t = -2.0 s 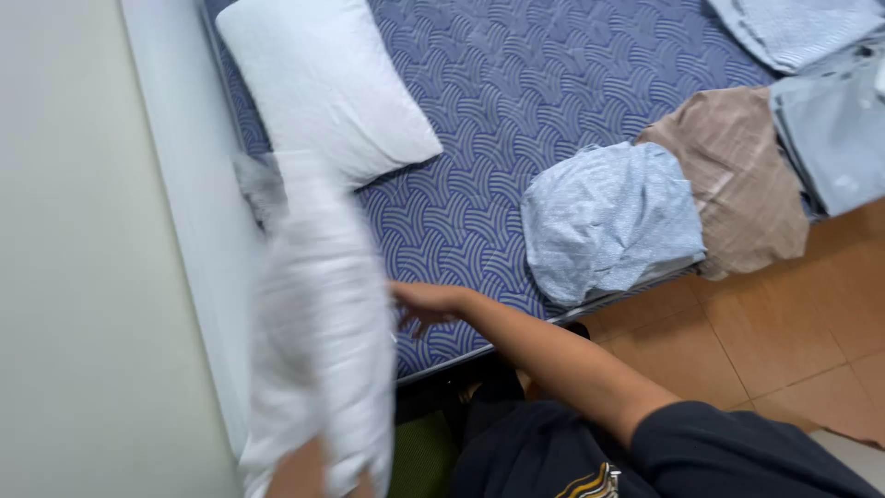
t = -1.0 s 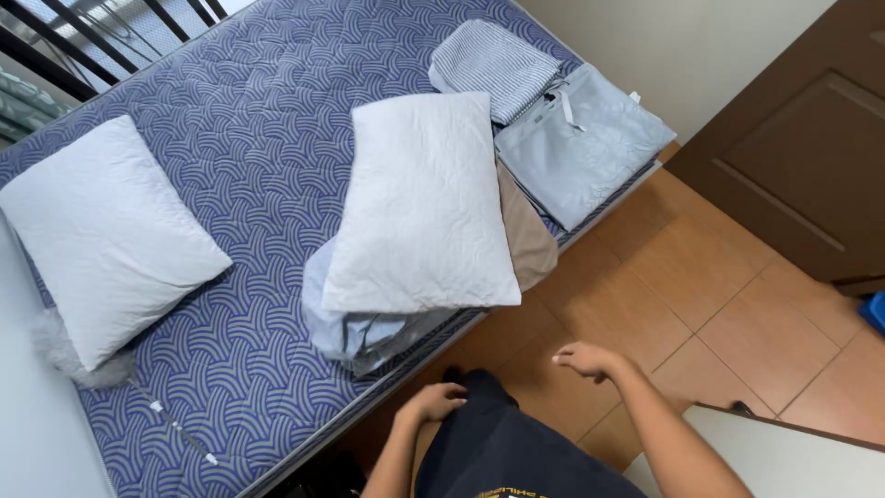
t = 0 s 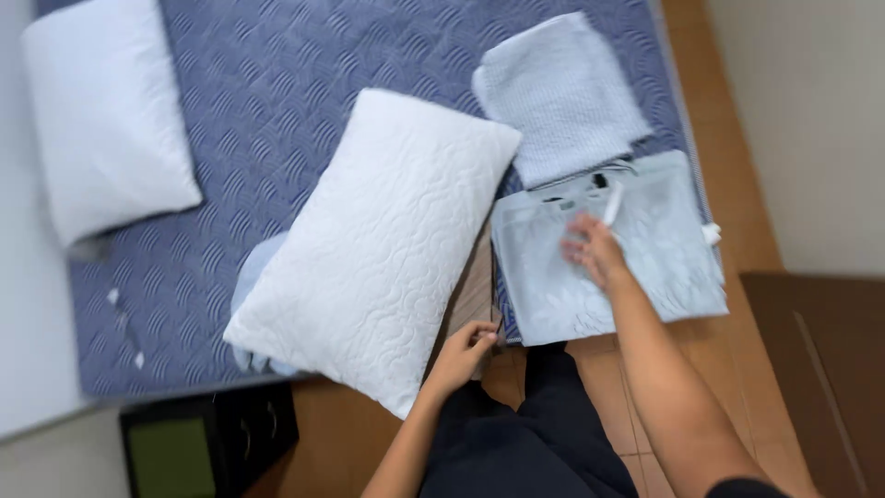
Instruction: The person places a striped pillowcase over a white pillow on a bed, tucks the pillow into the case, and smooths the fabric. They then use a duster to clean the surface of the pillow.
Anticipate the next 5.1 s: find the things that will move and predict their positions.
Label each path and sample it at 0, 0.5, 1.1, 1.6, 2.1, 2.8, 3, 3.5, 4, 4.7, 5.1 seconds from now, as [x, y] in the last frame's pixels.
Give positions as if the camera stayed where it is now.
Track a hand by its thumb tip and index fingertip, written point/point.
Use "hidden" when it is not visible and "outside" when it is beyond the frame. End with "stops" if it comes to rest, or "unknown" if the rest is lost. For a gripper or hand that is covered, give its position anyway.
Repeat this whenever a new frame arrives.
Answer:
blue striped pillowcase: [560, 100] [560, 100] [560, 100] [539, 96] [582, 211] [456, 254] [440, 272] [439, 227] [457, 216] [461, 233] [469, 264]
left hand: [496, 338]/[498, 330] [506, 310]/[504, 306] [509, 280]/[512, 278] [484, 320]/[485, 315] [516, 254]/[481, 210] [377, 223]/[353, 223] [332, 284]/[304, 286] [273, 295]/[261, 300] [333, 278]/[310, 243] [320, 218]/[321, 196] [368, 298]/[365, 295]
right hand: [577, 223]/[572, 221] [555, 114]/[574, 120] [558, 118]/[561, 126] [547, 118]/[549, 128] [661, 159]/[630, 162] [545, 263]/[548, 250] [570, 257]/[571, 252] [438, 278]/[439, 252] [433, 287]/[463, 279] [545, 265]/[561, 239] [540, 339]/[533, 339]

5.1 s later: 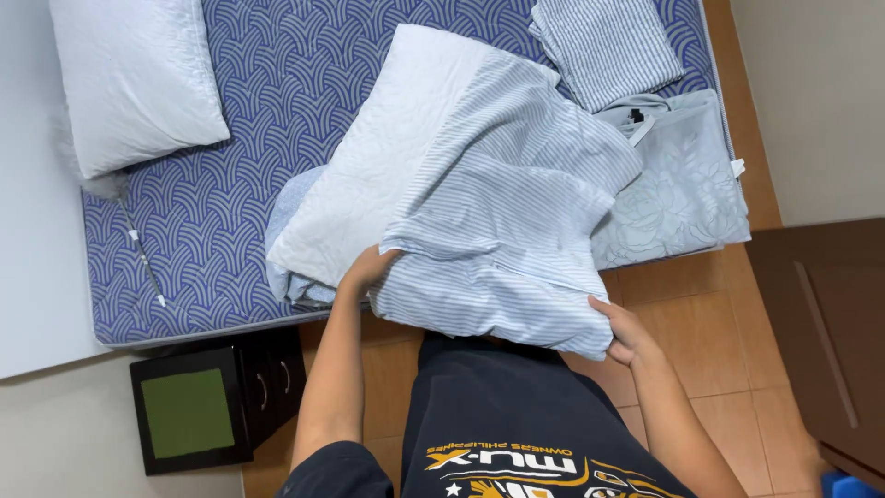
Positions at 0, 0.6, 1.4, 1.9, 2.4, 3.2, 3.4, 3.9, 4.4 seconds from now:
white quilted pillow: [387, 159] [387, 159] [454, 240] [491, 277] [483, 297] stops
blue striped pillowcase: [505, 221] [573, 12] [375, 155] [343, 319] [400, 333] [443, 264] [430, 263] [441, 274] [186, 349]
left hand: [402, 247]/[397, 246] outside [325, 266]/[332, 266] [470, 420]/[463, 396] [443, 361]/[427, 356] [452, 234]/[413, 203] [471, 231]/[448, 201] [380, 261]/[377, 245] [8, 356]/outside
right hand: [589, 295]/[578, 297] [741, 19]/outside [499, 209]/[512, 205] [555, 187]/[560, 158] [489, 379]/[478, 325] [496, 302]/[519, 277] [458, 310]/[474, 279] [528, 292]/[529, 263] [311, 327]/[308, 258]

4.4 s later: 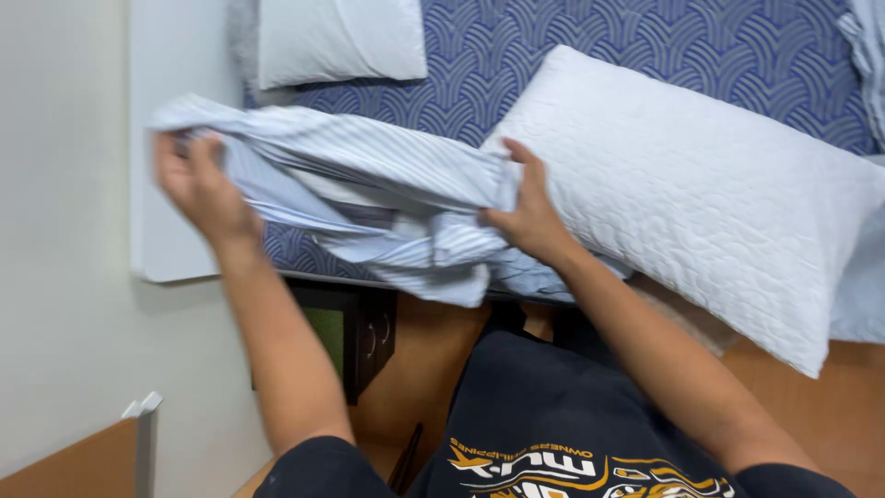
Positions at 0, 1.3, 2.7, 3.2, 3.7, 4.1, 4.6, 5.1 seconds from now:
white quilted pillow: [691, 194] [580, 221] [567, 223] [557, 196] [549, 185] [571, 181] [587, 196] [629, 206]
blue striped pillowcase: [366, 194] [335, 228] [383, 193] [366, 212] [351, 210] [366, 191] [385, 188] [420, 160]
left hand: [222, 136]/[215, 125] [423, 220]/[414, 217] [441, 263]/[432, 246] [431, 283]/[426, 275] [433, 261]/[428, 255] [458, 219]/[454, 220] [472, 123]/[471, 123] [559, 137]/[547, 135]
right hand: [490, 216]/[516, 143] [544, 309]/[535, 305] [490, 125]/[493, 108] [467, 290]/[438, 276] [443, 253]/[443, 251] [479, 208]/[471, 199] [503, 140]/[521, 101] [547, 111]/[547, 109]

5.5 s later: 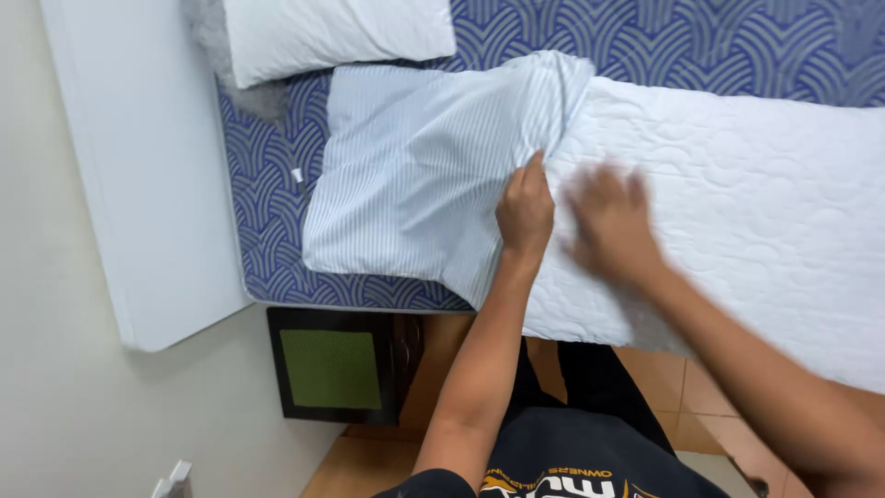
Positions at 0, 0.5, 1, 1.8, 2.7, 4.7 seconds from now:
white quilted pillow: [705, 221] [678, 269] [687, 291] [688, 252] [670, 252] [673, 298]
blue striped pillowcase: [436, 173] [421, 201] [392, 220] [429, 213] [411, 199] [413, 226]
left hand: [544, 173]/[540, 152] [466, 325]/[452, 304] [505, 313]/[497, 290] [536, 320]/[529, 308] [526, 169]/[478, 137] [552, 179]/[545, 181]
right hand: [569, 229]/[580, 180] [522, 296]/[516, 292] [519, 269]/[518, 264] [522, 276]/[528, 264] [580, 133]/[628, 77] [600, 163]/[610, 183]

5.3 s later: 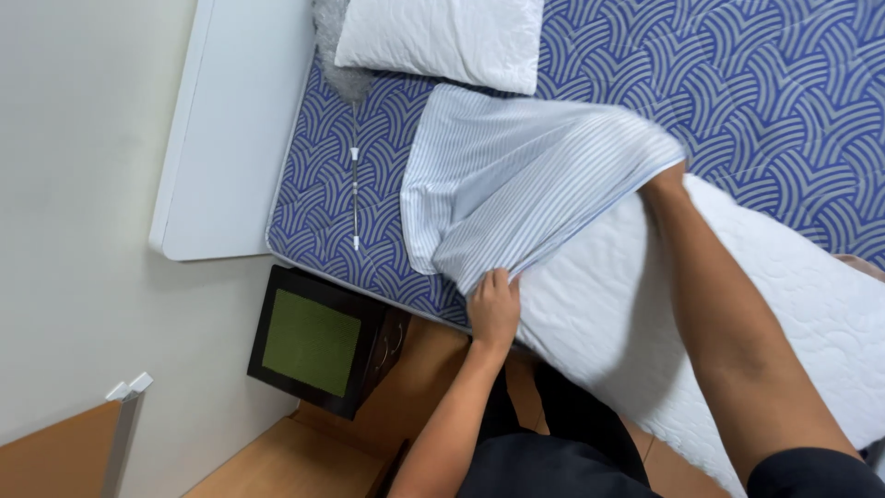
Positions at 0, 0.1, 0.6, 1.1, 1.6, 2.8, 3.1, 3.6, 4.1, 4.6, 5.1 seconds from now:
white quilted pillow: [691, 304] [691, 303] [674, 307] [669, 275] [659, 270] [669, 268] [687, 273] [687, 274] [676, 274] [676, 276] [670, 310]
blue striped pillowcase: [526, 180] [543, 173] [524, 188] [489, 192] [484, 173] [480, 173] [489, 165] [495, 168] [482, 174] [481, 190] [481, 229]
left hand: [525, 279]/[507, 281] [504, 290]/[494, 289] [505, 310]/[481, 292] [475, 285]/[456, 287] [501, 300]/[473, 285] [508, 267]/[484, 259] [462, 235]/[448, 227] [504, 253]/[495, 238] [493, 276]/[486, 262] [517, 262]/[521, 267] [520, 360]/[514, 362]
right hand: [630, 147]/[633, 133] [655, 127]/[660, 112] [619, 184]/[613, 164] [532, 280]/[514, 246] [506, 239]/[503, 200] [497, 247]/[489, 224] [494, 238]/[497, 215] [499, 227]/[507, 212] [489, 264]/[494, 246] [497, 265]/[488, 246] [536, 326]/[526, 317]

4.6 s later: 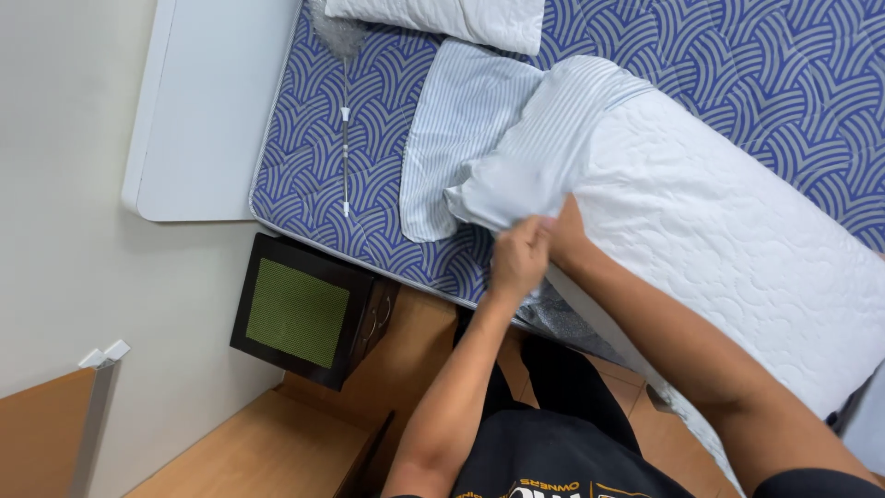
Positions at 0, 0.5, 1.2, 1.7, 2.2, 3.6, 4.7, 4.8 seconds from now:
white quilted pillow: [698, 242] [691, 275] [711, 305] [704, 291] [685, 292] [657, 237] [595, 200] [603, 200]
blue striped pillowcase: [512, 138] [508, 181] [494, 159] [505, 147] [513, 155] [506, 137] [461, 73] [471, 66]
left hand: [544, 217]/[544, 225] [540, 318]/[531, 321] [594, 111]/[591, 111] [629, 132]/[639, 116] [662, 182]/[652, 187] [520, 245]/[503, 236] [468, 168]/[457, 156] [441, 165]/[433, 158]
right hand: [512, 223]/[504, 203] [551, 287]/[540, 278] [611, 186]/[622, 160] [590, 193]/[603, 187] [637, 181]/[639, 194] [530, 247]/[528, 225] [476, 202]/[483, 157] [484, 201]/[488, 163]

